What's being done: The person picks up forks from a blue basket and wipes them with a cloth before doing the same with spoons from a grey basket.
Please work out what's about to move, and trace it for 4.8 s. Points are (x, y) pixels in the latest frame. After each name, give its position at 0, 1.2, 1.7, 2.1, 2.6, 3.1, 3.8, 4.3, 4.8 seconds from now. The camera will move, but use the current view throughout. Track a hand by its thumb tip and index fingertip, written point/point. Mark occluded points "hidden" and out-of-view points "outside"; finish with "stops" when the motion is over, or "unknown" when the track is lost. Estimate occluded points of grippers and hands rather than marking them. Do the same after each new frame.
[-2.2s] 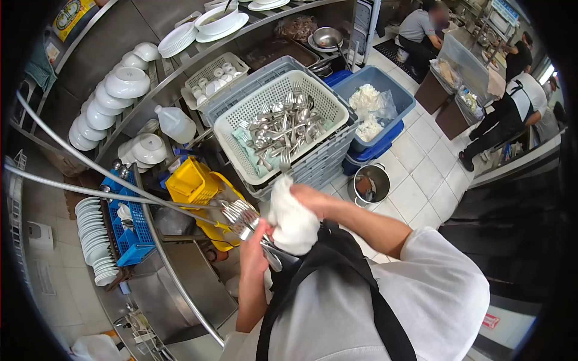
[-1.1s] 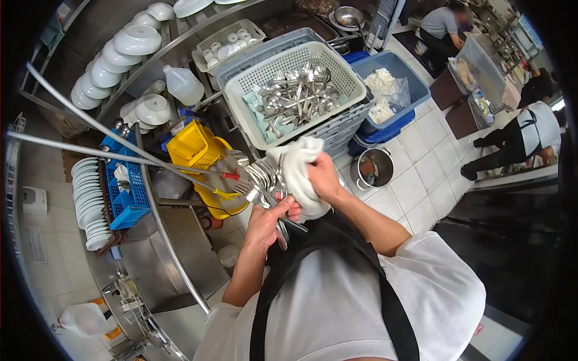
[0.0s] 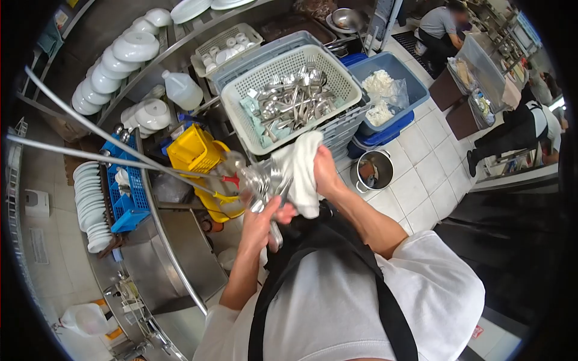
white cloth: (303, 171) (301, 165) (287, 173) (305, 167) (285, 189) (326, 166) (315, 221) (305, 212) (320, 176)
bunch of metal forks: (261, 191) (248, 202) (255, 184) (259, 182) (253, 185) (241, 178) (225, 163) (272, 161) (289, 177)
left hand: (278, 199)/(279, 199) (260, 205)/(267, 204) (275, 197)/(279, 202) (281, 201)/(283, 203) (270, 194)/(274, 201) (253, 176)/(260, 188) (228, 153)/(243, 165) (285, 167)/(292, 163) (308, 187)/(308, 192)
right hand: (304, 149)/(296, 149) (301, 128)/(296, 124) (287, 163)/(281, 155) (315, 148)/(303, 150) (279, 184)/(271, 194) (325, 149)/(309, 154) (314, 209)/(306, 216) (296, 195)/(291, 203) (312, 174)/(305, 165)

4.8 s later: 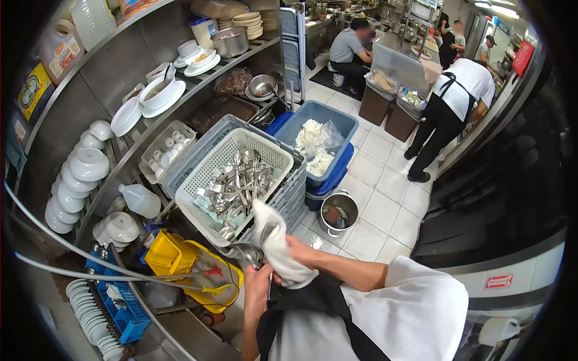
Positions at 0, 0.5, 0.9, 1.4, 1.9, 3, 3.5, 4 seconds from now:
white cloth: (280, 247) (265, 250) (261, 248) (258, 249) (255, 252) (267, 256) (256, 264) (256, 262)
bunch of metal forks: (254, 258) (238, 263) (235, 278) (225, 280) (234, 278) stops
left hand: (273, 260)/(274, 265) (257, 261)/(261, 262) (251, 277)/(257, 279) (235, 275)/(243, 275) (247, 277)/(256, 280) (249, 276)/(257, 278) (243, 275)/(251, 274) (248, 276)/(252, 275)
right hand: (272, 249)/(264, 243) (255, 235)/(250, 234) (259, 226)/(247, 234) (257, 237)/(249, 241) (251, 234)/(243, 238) (267, 243)/(258, 238) (253, 260)/(243, 254) (257, 262)/(248, 261)

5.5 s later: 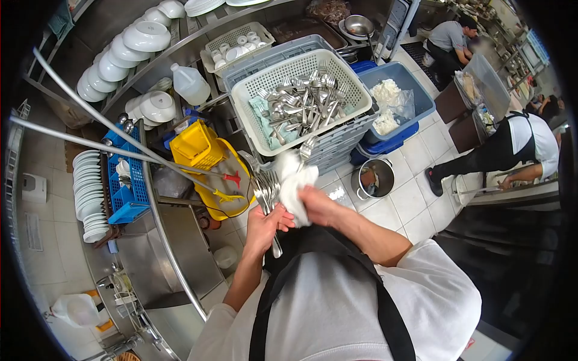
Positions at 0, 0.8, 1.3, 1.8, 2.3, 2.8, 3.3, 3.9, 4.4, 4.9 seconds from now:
white cloth: (295, 186) (297, 175) (296, 177) (305, 179) (297, 171) (302, 166) (287, 186) (291, 174) stops
bunch of metal forks: (266, 197) (268, 196) (272, 201) (268, 201) (255, 195) (242, 206) (275, 204) (269, 204) (268, 196) (259, 191)
left hand: (282, 203)/(286, 207) (282, 204)/(288, 207) (285, 206)/(289, 211) (276, 198)/(282, 200) (275, 201)/(279, 209) (251, 205)/(260, 204) (281, 212)/(282, 213) (276, 204)/(286, 203) (278, 199)/(286, 209) (262, 194)/(266, 196)
right hand: (294, 184)/(284, 184) (300, 164)/(291, 158) (302, 172)/(291, 174) (297, 180)/(288, 173) (306, 141)/(296, 143) (307, 149)/(296, 156) (286, 174)/(276, 173) (293, 161)/(287, 160) (290, 181)/(281, 179) (286, 168)/(278, 169)

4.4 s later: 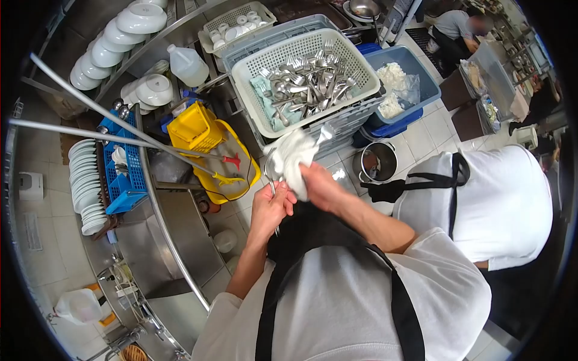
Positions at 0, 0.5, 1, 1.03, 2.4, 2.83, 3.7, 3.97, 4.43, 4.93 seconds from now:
white cloth: (293, 159) (292, 159) (292, 152) (291, 154) (307, 160) (341, 151) (297, 111) (268, 123) (243, 134) (314, 183)
bunch of metal forks: hidden hidden hidden hidden hidden hidden (118, 167) (119, 166) (117, 163) (179, 163)
left hand: (283, 184)/(291, 195) (266, 179)/(270, 181) (268, 191)/(272, 196) (269, 190)/(272, 195) (309, 169)/(311, 183) (275, 172)/(272, 173) (129, 162)/(118, 174) (126, 163)/(116, 170) (119, 163)/(114, 165) unknown
right hand: (296, 165)/(286, 163) (291, 151)/(282, 152) (298, 135)/(286, 135) (293, 144)/(281, 145) (312, 154)/(301, 158) (346, 123)/(335, 124) (339, 73)/(310, 66) (293, 86)/(272, 83) (270, 117)/(256, 111) unknown

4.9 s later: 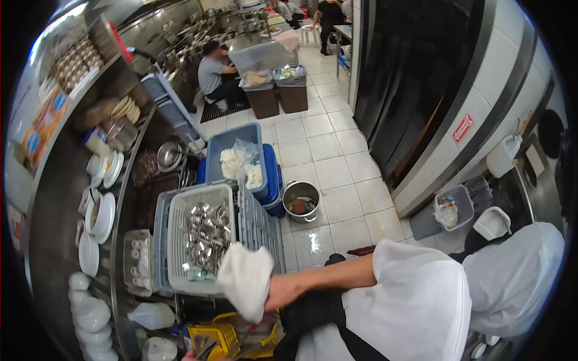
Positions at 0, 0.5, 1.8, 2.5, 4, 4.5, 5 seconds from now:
white cloth: (266, 272) (320, 232) (372, 162) (297, 193) (260, 219) (306, 192) (331, 210)
bunch of metal forks: (221, 355) (270, 209) (289, 207) (264, 221) (231, 262) (276, 213) (292, 223)

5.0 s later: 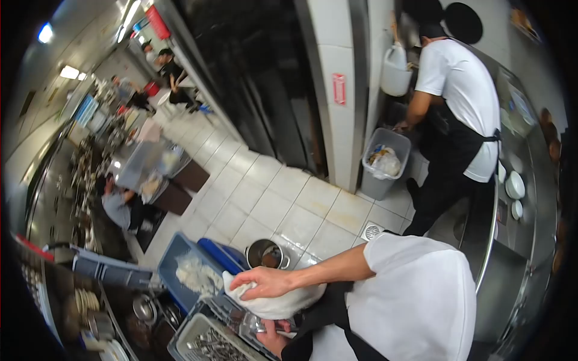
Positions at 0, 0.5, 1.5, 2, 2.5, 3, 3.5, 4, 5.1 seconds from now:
white cloth: (274, 299) (261, 295) (286, 296) (277, 343) outside outside (302, 359) outside outside
bunch of metal forks: (257, 326) (251, 336) (247, 298) outside outside outside outside outside outside
left hand: (269, 317)/(273, 313) (265, 328)/(276, 327) (281, 296)/(285, 294) outside outside outside outside outside outside
right hand: (247, 294)/(233, 284) (244, 281)/(244, 287) (267, 294)/(265, 292) (262, 356)/(259, 346) outside outside outside outside outside

